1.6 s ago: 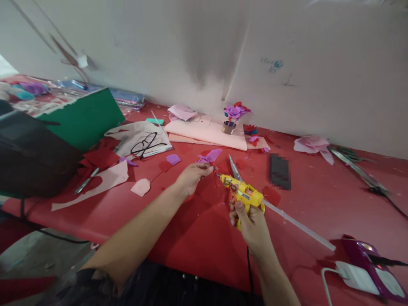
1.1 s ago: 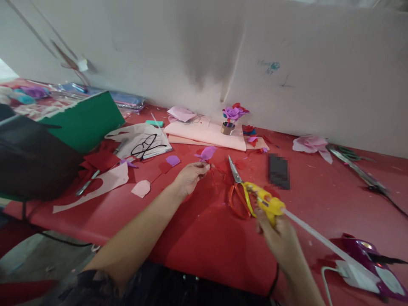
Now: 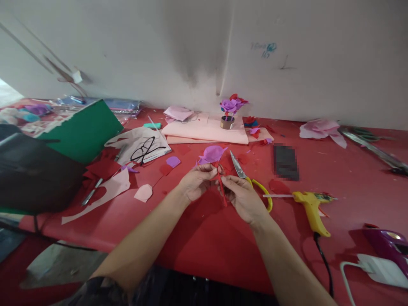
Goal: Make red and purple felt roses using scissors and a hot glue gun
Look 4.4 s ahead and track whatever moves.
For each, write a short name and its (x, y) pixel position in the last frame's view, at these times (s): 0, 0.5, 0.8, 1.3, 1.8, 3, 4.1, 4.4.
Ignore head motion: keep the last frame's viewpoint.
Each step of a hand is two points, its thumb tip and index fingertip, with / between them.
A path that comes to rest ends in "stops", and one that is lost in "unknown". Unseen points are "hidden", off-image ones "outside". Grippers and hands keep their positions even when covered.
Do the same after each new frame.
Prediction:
red and purple felt rose with stem: (212, 156) (216, 157) (220, 156) (220, 157) (217, 157) (214, 158) (223, 163) (223, 164)
left hand: (222, 171)/(216, 171) (223, 170)/(217, 171) (224, 169)/(219, 170) (224, 170)/(218, 170) (221, 168)/(215, 170) (225, 170)/(219, 172) (229, 178)/(228, 174) (230, 179)/(226, 172)
right hand: (222, 178)/(221, 184) (223, 176)/(221, 186) (224, 177)/(221, 184) (223, 178)/(220, 185) (234, 174)/(230, 173) (219, 180)/(220, 179) (225, 181)/(218, 184) (220, 183)/(218, 181)

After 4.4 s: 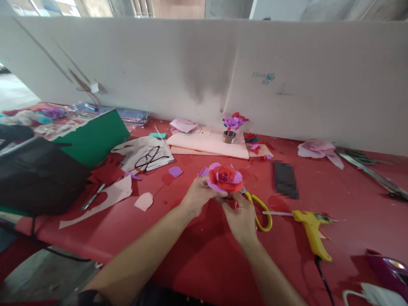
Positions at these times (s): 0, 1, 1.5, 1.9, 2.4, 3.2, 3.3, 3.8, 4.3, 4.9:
red and purple felt rose with stem: (224, 178) (222, 169) (215, 166) (212, 168) (213, 168) (215, 171) (218, 174) (226, 173) (219, 181) (218, 174)
left hand: (232, 193)/(228, 186) (224, 186)/(221, 189) (225, 185)/(220, 188) (226, 188)/(220, 187) (226, 188)/(220, 187) (225, 188)/(223, 186) (226, 191)/(223, 186) (229, 188)/(228, 191) unknown
right hand: (221, 197)/(219, 194) (221, 195)/(213, 200) (222, 194)/(216, 196) (222, 194)/(216, 196) (220, 195)/(215, 198) (219, 195)/(218, 191) (222, 194)/(221, 192) (225, 194)/(221, 201) stops

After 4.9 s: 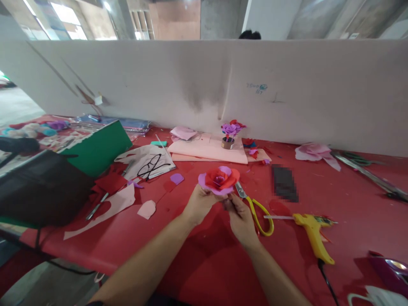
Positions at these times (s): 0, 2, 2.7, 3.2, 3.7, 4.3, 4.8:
red and purple felt rose with stem: (219, 180) (220, 195) (231, 192) (247, 173) (240, 174) stops
right hand: (225, 200)/(222, 207) (222, 192)/(221, 189) unknown

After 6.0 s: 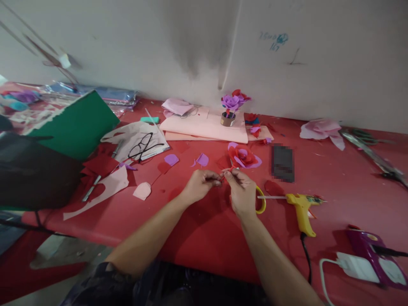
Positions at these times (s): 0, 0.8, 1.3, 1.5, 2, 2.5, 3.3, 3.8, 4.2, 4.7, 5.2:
red and purple felt rose with stem: (243, 156) (246, 155) (247, 155) (243, 155) (219, 168) (219, 164) (195, 148) (211, 167) (193, 153) (195, 147) (193, 151)
left hand: (220, 184)/(222, 184) (223, 186)/(223, 185) (228, 184)/(231, 184) (225, 180)/(225, 178) (216, 172)/(216, 173) (218, 175)/(217, 173) (209, 166)/(206, 165) (206, 166)/(203, 165) (192, 156)/(191, 153) (206, 165)/(203, 164) (211, 168)/(207, 167)
right hand: (226, 173)/(223, 172) (229, 171)/(226, 170) (231, 169)/(229, 171) (228, 171)/(226, 171) (215, 181)/(215, 168) (222, 179)/(216, 179) (215, 178)/(213, 178) (219, 178)/(218, 169) (209, 183)/(208, 188) (213, 180)/(211, 175) (216, 180)/(213, 181)

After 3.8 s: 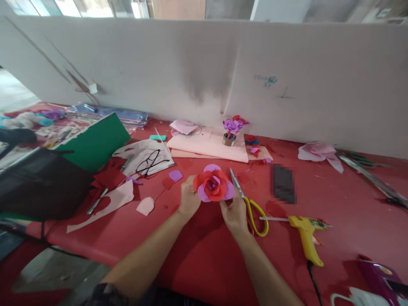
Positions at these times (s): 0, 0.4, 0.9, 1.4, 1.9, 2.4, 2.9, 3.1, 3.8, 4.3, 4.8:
red and purple felt rose with stem: (213, 184) (197, 171) (199, 165) (197, 169) (187, 158) (196, 159) (202, 167) (202, 168) (215, 172) (211, 184) (197, 169)
left hand: (209, 183)/(206, 182) (196, 173)/(194, 171) (208, 182)/(206, 181) (213, 186)/(210, 185) (201, 175)/(198, 173) (207, 180)/(207, 180) (213, 185)/(209, 185) (215, 186)/(212, 186) (218, 191)/(217, 192) (216, 188)/(213, 186) (212, 183)/(210, 186)
right hand: (221, 196)/(219, 186) (211, 200)/(210, 206) (215, 198)/(213, 192) (218, 198)/(214, 198) (235, 212)/(234, 204) (215, 190)/(205, 195) (214, 194)/(212, 193) (218, 194)/(215, 196) (212, 200)/(214, 201) (220, 195)/(217, 193) (218, 195)/(215, 195)

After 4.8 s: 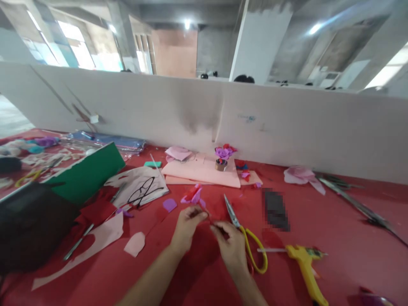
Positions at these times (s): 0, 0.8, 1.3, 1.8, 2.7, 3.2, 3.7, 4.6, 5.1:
red and purple felt rose with stem: (193, 196) (205, 207) (205, 208) (209, 190) (214, 169) stops
left hand: (208, 211)/(206, 214) (214, 219)/(210, 213) (208, 211)/(201, 214) unknown
right hand: (214, 223)/(211, 223) (216, 225)/(207, 221) (218, 222)/(217, 208) (207, 230)/(198, 226) (206, 233)/(196, 227) (206, 232)/(196, 226) (208, 228)/(199, 225) (249, 263)/(245, 270) (246, 251)/(245, 238)

